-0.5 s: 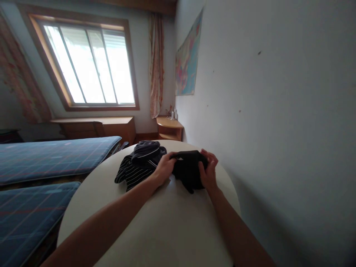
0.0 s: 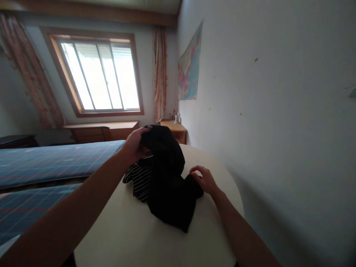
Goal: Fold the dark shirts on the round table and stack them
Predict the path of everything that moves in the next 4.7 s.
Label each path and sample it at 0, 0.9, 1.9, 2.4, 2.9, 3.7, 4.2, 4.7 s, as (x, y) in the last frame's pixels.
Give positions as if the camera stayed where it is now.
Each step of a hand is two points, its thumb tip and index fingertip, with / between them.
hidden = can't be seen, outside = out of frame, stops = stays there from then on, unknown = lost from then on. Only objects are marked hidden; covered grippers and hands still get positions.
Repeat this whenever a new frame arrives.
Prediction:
black polo shirt with gray sleeve stripes: (170, 182) (173, 193) (160, 147) (169, 151) (165, 165) (167, 204) (169, 183) (155, 150)
right hand: (190, 174)/(189, 174) (210, 155)/(210, 155) (169, 165)/(165, 157) (187, 128)/(188, 129) (193, 146)/(201, 149) (182, 184)/(180, 175) (191, 154)/(187, 162) (174, 167)/(174, 159)

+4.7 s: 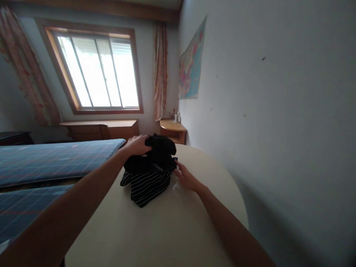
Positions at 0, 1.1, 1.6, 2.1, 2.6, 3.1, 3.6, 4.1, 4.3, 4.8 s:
black polo shirt with gray sleeve stripes: (155, 151) (139, 153) (123, 150) stops
pile of striped and navy shirts: (147, 180) (139, 173) (127, 169) (126, 167) (131, 162) (124, 168) stops
left hand: (151, 149)/(150, 142) (145, 173)/(148, 152) (130, 164)/(132, 148) (122, 153)/(124, 145) (144, 157)/(143, 147) (169, 183)/(170, 176) (169, 184)/(171, 177) unknown
right hand: (175, 171)/(174, 161) (171, 189)/(169, 176) (170, 187)/(170, 179) (170, 188)/(170, 180) (171, 185)/(170, 180) (175, 181)/(178, 175) stops

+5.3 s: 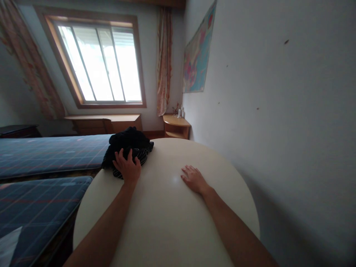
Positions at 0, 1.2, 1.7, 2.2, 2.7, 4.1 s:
black polo shirt with gray sleeve stripes: (126, 145) (156, 163) (166, 164) (178, 175) (174, 176) (174, 180)
left hand: (136, 157)/(132, 150) (178, 180)/(181, 177) (170, 183)/(169, 173) (169, 168)/(168, 163) (167, 174)/(162, 163) (160, 161)/(158, 157)
right hand: (182, 176)/(182, 169) (176, 187)/(171, 176) (194, 165)/(191, 166) (200, 161)/(196, 155) (188, 170)/(186, 164) (198, 163)/(197, 158)

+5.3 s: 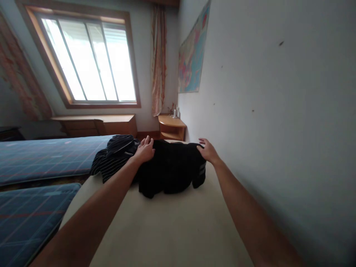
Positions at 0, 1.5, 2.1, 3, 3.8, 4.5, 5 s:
left hand: (153, 149)/(153, 139) (152, 172)/(150, 170) (155, 185)/(158, 177) (151, 178)/(153, 174) (146, 173)/(146, 172) (144, 176)/(141, 171) (147, 176)/(148, 163)
right hand: (198, 146)/(197, 139) (214, 175)/(208, 169) (179, 195)/(175, 189) (197, 169)/(195, 167) (189, 174)/(188, 174) (188, 180)/(187, 175) (189, 181)/(189, 179)

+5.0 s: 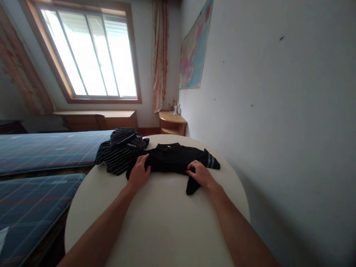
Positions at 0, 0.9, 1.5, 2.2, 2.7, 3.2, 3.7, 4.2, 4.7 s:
left hand: (149, 166)/(150, 154) (146, 167)/(149, 155) (141, 157)/(140, 152) (133, 159)/(134, 153) (169, 185)/(171, 180) (160, 173)/(164, 172) (155, 168)/(158, 166) stops
right hand: (188, 171)/(188, 170) (184, 173)/(183, 172) (190, 163)/(190, 162) (176, 176)/(176, 176) (177, 181)/(180, 177) (184, 173)/(183, 173) (184, 177)/(182, 177) (187, 174)/(183, 171) (190, 167)/(185, 166)

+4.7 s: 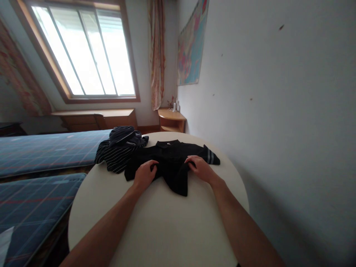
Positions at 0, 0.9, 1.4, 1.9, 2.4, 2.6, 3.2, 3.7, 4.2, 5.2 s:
black polo shirt with gray sleeve stripes: (171, 162) (172, 177) (174, 182) (173, 182) (179, 169) (179, 164) (180, 177) (180, 182) (180, 182) (182, 185)
left hand: (155, 166)/(158, 164) (185, 207)/(187, 209) (174, 198)/(178, 185) (175, 199)/(177, 192) (173, 184)/(172, 170) (174, 181)/(171, 168) (172, 176)/(171, 177) (160, 175)/(155, 173) (164, 177)/(162, 166) (172, 186)/(170, 169)
right hand: (189, 164)/(185, 163) (189, 164)/(187, 159) (187, 169)/(193, 172) (163, 167)/(166, 160) (173, 149)/(177, 147) (175, 146)/(178, 144) (174, 160)/(174, 158) (175, 168)/(174, 163) (175, 170)/(174, 166) (188, 171)/(192, 163)

